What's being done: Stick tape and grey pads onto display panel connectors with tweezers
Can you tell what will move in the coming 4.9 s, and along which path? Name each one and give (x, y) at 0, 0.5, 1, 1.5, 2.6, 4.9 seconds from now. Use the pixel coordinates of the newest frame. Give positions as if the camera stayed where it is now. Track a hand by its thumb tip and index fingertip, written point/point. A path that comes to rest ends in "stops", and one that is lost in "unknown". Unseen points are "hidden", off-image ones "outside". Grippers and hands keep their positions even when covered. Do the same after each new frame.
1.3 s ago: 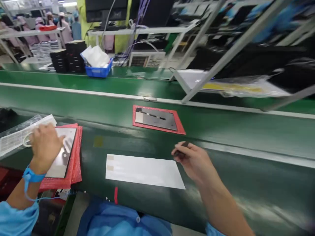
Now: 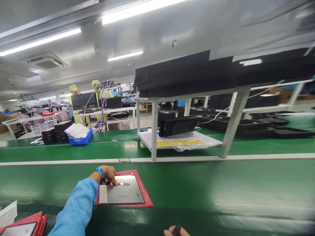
black tweezers: hidden hidden hidden outside (94, 233) outside
display panel on pink bubble wrap: (123, 189) (123, 188) outside outside outside outside
left hand: (117, 181)/(114, 179) (127, 172)/(122, 173) outside outside outside outside

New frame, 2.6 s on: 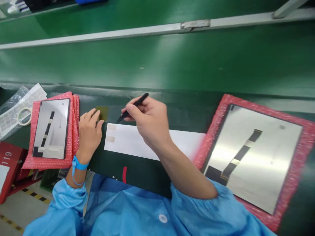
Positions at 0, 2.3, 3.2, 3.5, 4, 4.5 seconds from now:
black tweezers: (133, 108) outside outside outside outside outside
small yellow tape piece: hidden (241, 171) (231, 173) (235, 173) stops
left hand: (101, 121)/(102, 113) (154, 141)/(164, 132) (218, 172)/(238, 167) (218, 172)/(243, 169) (218, 172)/(244, 169) (223, 174)/(250, 172)
right hand: (125, 106)/(128, 108) outside (291, 156)/(311, 165) (297, 153)/outside (302, 153)/outside (307, 153)/outside

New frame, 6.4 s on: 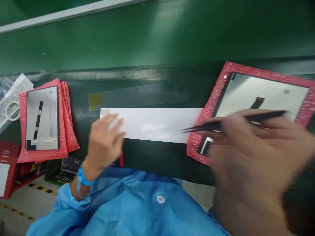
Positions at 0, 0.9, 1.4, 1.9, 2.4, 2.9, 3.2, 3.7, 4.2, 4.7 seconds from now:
black tweezers: (231, 122) (120, 112) (245, 102) outside (309, 133) (307, 132) (308, 132) (307, 132) (310, 133) outside
small grey pad: (107, 114) (107, 114) (196, 118) (260, 144) (243, 143) (240, 142) stops
left hand: (123, 132)/(126, 122) (109, 133)/(107, 117) (105, 125)/(103, 113) (220, 142)/(234, 134) (215, 144)/(228, 134) (217, 145)/(231, 138) (217, 145)/(231, 139) (217, 145)/(232, 139) (215, 145)/(231, 139) (234, 162)/(245, 142)
right hand: (214, 116)/(236, 122) (114, 110)/(119, 111) (245, 90)/(246, 98) outside (283, 120)/(296, 128) (281, 122)/(294, 127) (280, 121)/(290, 127) (277, 121)/(289, 127) (280, 121)/(293, 127) (301, 127)/(310, 133)

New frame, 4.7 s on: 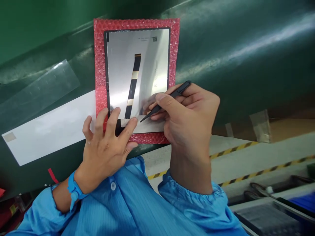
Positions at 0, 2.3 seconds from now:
display panel on pink bubble wrap: (137, 79) outside
small grey pad: (125, 123) outside
right hand: (153, 95)/(158, 99) outside

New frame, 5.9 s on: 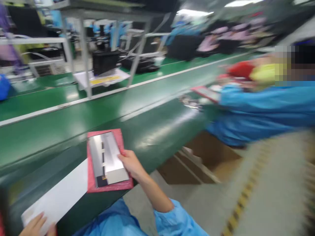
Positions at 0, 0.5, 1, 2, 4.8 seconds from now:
display panel on pink bubble wrap: (107, 159) (117, 162) stops
right hand: (116, 152)/(118, 159) (70, 192)/(76, 185) outside outside outside

